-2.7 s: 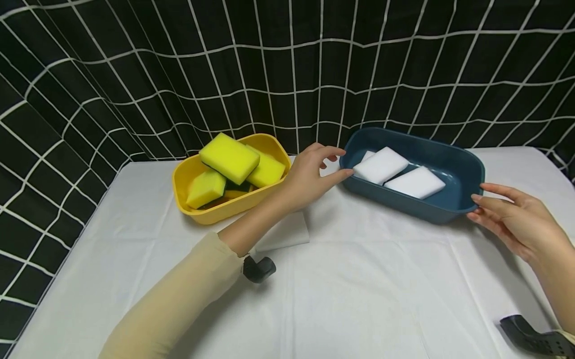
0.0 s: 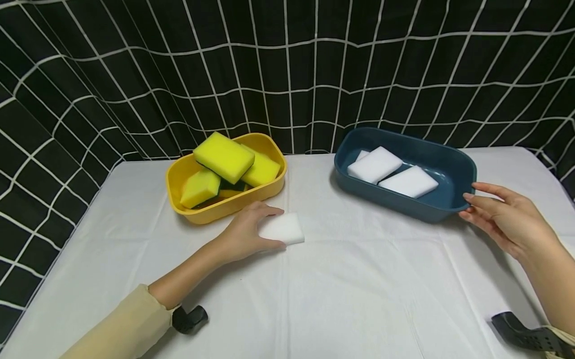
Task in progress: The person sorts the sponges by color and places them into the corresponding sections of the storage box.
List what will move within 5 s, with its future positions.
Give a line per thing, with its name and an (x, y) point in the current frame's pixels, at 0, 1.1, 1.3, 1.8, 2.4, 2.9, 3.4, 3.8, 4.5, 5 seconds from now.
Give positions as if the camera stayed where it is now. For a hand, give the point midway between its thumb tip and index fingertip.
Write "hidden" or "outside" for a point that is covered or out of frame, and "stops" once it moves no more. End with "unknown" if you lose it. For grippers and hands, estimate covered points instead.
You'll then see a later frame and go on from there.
white sponge: (280, 229) (304, 214) (309, 212) (324, 205) (352, 198) (372, 189) (394, 179) (401, 172) (436, 164) (436, 163)
left hand: (297, 224) (316, 210) (321, 208) (335, 202) (360, 196) (377, 189) (397, 179) (403, 172) (432, 166) (434, 168)

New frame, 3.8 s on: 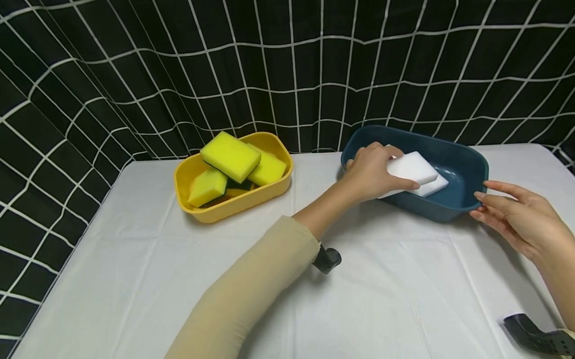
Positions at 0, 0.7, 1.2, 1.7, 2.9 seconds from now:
white sponge: (410, 171) (446, 162) (446, 161) (432, 180) (429, 180)
left hand: (411, 171) (442, 165) (444, 166) (436, 160) unknown

